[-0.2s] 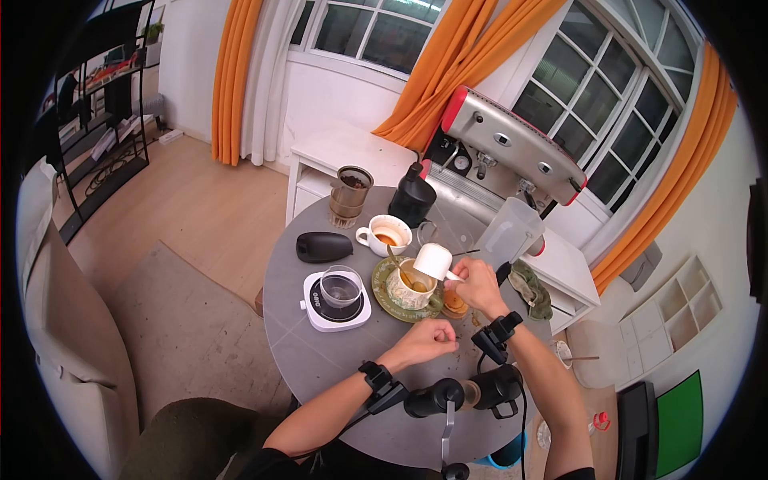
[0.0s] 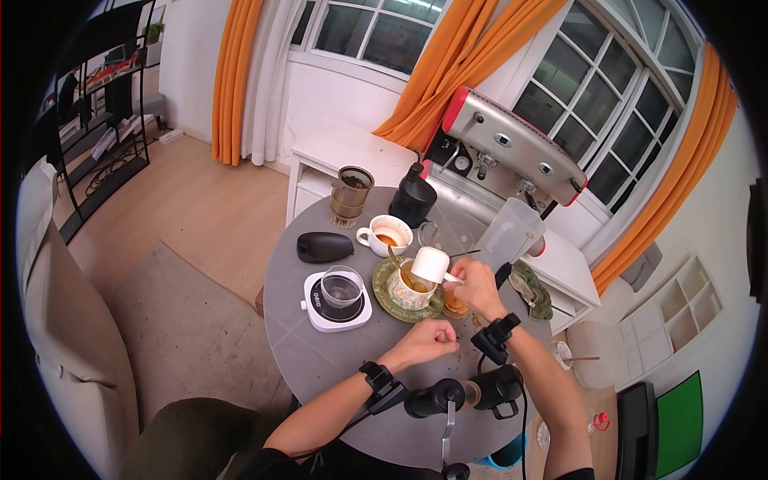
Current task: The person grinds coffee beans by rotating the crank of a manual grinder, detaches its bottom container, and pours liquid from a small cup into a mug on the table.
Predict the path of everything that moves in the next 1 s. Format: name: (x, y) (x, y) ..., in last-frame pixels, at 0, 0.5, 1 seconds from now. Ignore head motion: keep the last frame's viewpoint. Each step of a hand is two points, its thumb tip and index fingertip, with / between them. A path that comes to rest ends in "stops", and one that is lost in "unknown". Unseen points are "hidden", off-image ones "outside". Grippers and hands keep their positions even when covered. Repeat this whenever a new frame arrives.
small white cup: (431, 265) (430, 268) (456, 269)
right hand: (448, 286)/(456, 278) (448, 287)/(456, 280) (466, 281)/(467, 289)

